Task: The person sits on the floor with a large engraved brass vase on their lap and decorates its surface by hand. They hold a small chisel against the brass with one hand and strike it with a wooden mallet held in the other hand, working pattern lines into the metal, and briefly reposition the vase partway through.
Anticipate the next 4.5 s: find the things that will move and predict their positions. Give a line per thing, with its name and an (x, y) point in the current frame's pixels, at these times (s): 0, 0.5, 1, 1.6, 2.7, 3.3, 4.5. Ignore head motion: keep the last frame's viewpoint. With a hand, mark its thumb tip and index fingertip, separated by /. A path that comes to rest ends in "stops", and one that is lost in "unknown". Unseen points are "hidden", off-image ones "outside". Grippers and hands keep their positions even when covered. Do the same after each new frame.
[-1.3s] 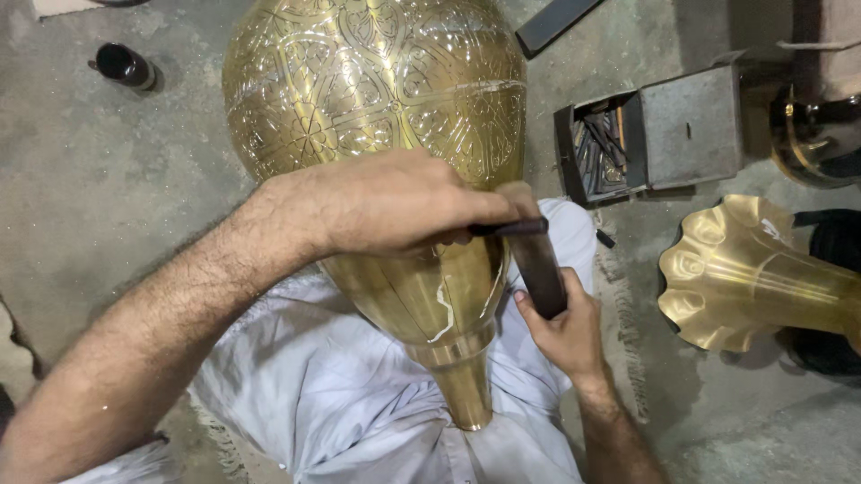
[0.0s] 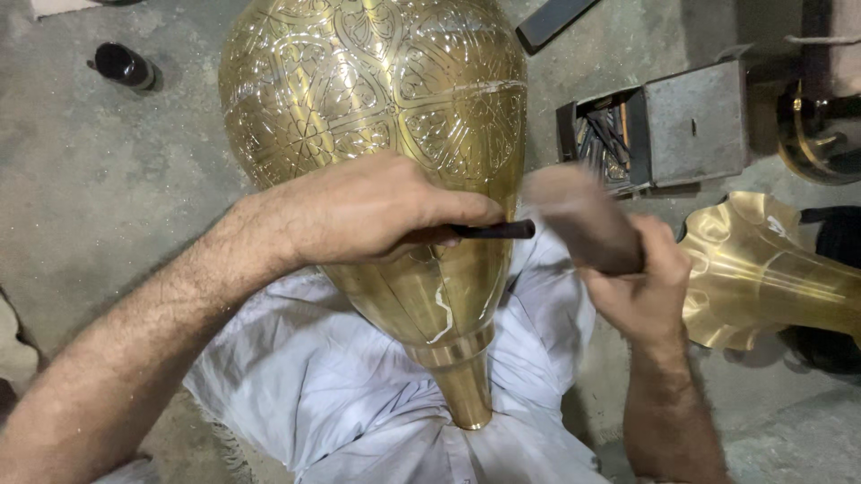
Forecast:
small dark metal chisel: (490, 231) (442, 209) (386, 220) (393, 234) (473, 211) (510, 255) (514, 249)
flat wooden mallet: (592, 226) (600, 154) (479, 100) (529, 136) (588, 133) (717, 270) (684, 269)
left hand: (446, 233)/(497, 219) (436, 236)/(453, 197) (401, 241)/(379, 210) (416, 247)/(385, 219) (460, 242)/(476, 199) (466, 254)/(512, 243) (476, 251)/(545, 241)
right hand: (574, 248)/(605, 231) (601, 197)/(624, 178) (646, 174)/(651, 119) (634, 149)/(647, 96) (617, 201)/(631, 171) (577, 264)/(600, 258) (560, 271)/(582, 265)

